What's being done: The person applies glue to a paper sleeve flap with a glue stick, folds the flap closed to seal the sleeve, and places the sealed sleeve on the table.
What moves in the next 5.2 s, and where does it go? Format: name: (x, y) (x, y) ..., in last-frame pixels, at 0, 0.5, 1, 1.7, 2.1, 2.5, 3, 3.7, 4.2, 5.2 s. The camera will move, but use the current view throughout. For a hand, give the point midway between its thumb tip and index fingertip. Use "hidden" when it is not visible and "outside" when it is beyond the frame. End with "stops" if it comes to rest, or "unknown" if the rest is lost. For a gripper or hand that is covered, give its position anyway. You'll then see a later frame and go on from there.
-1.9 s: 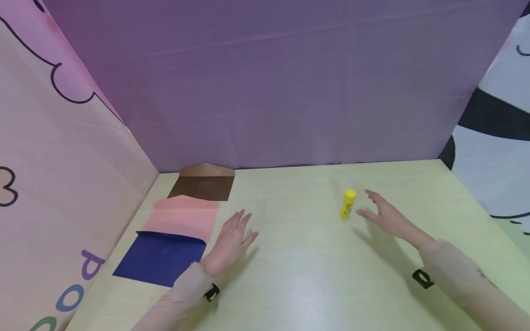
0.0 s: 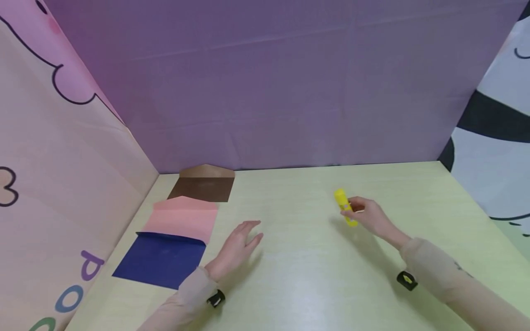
yellow glue stick: (347, 211) (337, 215) (329, 223) (318, 237) (317, 240) (320, 240) (323, 238) (332, 233) (334, 230) (339, 229)
yellow glue stick cap: (340, 196) (325, 207) (313, 221) (301, 237) (299, 240) (298, 240) (291, 240) (265, 220) (244, 210) (233, 217)
left hand: (263, 227) (270, 225) (283, 227) (303, 236) (303, 240) (302, 242) (294, 240) (270, 219) (251, 209) (236, 217)
right hand: (344, 207) (335, 215) (326, 227) (315, 238) (315, 242) (316, 242) (321, 241) (329, 235) (331, 231) (335, 227)

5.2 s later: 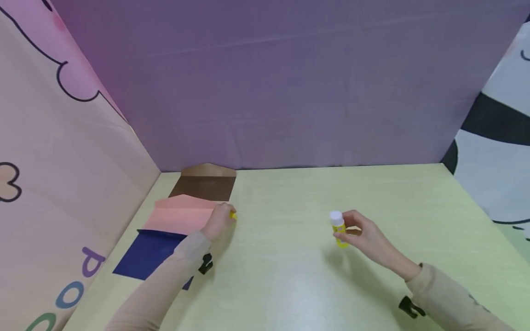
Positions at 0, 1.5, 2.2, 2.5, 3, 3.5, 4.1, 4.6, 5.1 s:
yellow glue stick: (340, 230) (336, 227) (326, 222) (323, 221) (319, 221) (318, 223) stops
left hand: (237, 216) (250, 208) (284, 218) (298, 229) (306, 233) (309, 239) stops
right hand: (335, 227) (334, 225) (326, 217) (324, 216) (323, 217) (319, 220) stops

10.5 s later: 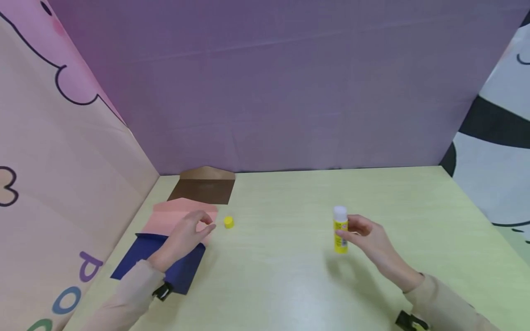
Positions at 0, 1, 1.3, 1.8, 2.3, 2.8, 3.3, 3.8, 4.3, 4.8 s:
yellow glue stick: (340, 231) (355, 231) (357, 233) (356, 233) (355, 233) (356, 233) (357, 232) (362, 232) stops
dark blue paper envelope: (171, 270) (171, 270) (171, 270) (162, 263) (169, 262) (193, 256) (232, 248) (263, 241) (283, 240) (292, 241)
left hand: (215, 226) (177, 232) (173, 236) (170, 240) (170, 239) (189, 231) (226, 220) (260, 213) (283, 213) (294, 215)
right hand: (339, 225) (353, 227) (355, 227) (354, 228) (354, 228) (355, 227) (357, 226) (361, 225) stops

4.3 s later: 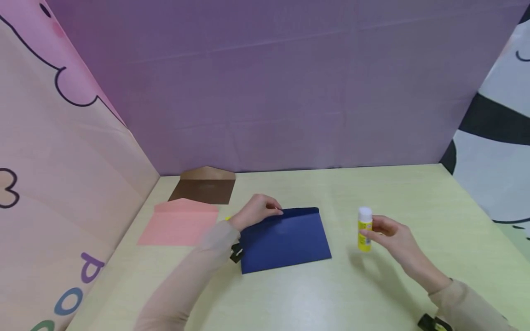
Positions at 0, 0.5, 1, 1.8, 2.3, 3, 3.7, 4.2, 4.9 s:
yellow glue stick: (364, 231) (365, 230) (364, 230) (363, 230) (365, 230) (364, 231) (361, 233) (354, 227) (346, 221)
dark blue paper envelope: (284, 239) (293, 240) (295, 245) (298, 249) (298, 249) (298, 250) (299, 252) (300, 250) (302, 247)
left hand: (284, 212) (294, 215) (297, 220) (295, 221) (285, 228) (274, 243) (276, 239) stops
right hand: (365, 223) (365, 222) (364, 223) (363, 223) (364, 224) (363, 224) (357, 224) (355, 225) (345, 217)

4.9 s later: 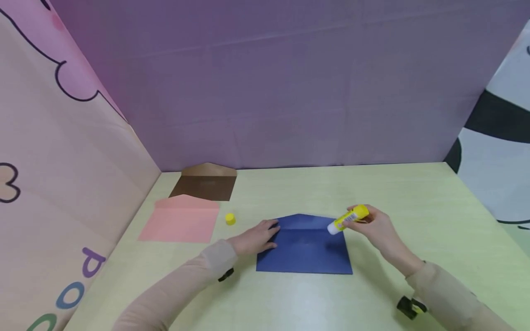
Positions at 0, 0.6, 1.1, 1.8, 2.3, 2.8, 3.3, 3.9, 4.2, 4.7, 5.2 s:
yellow glue stick: (348, 220) (317, 222) (299, 228) (295, 228) (303, 228) (314, 228) (322, 227) (327, 233) (324, 230) (338, 219) (357, 211)
right hand: (347, 215) (314, 222) (296, 228) (292, 228) (300, 228) (312, 230) (320, 229) (332, 234) (326, 231) (336, 221) (355, 211)

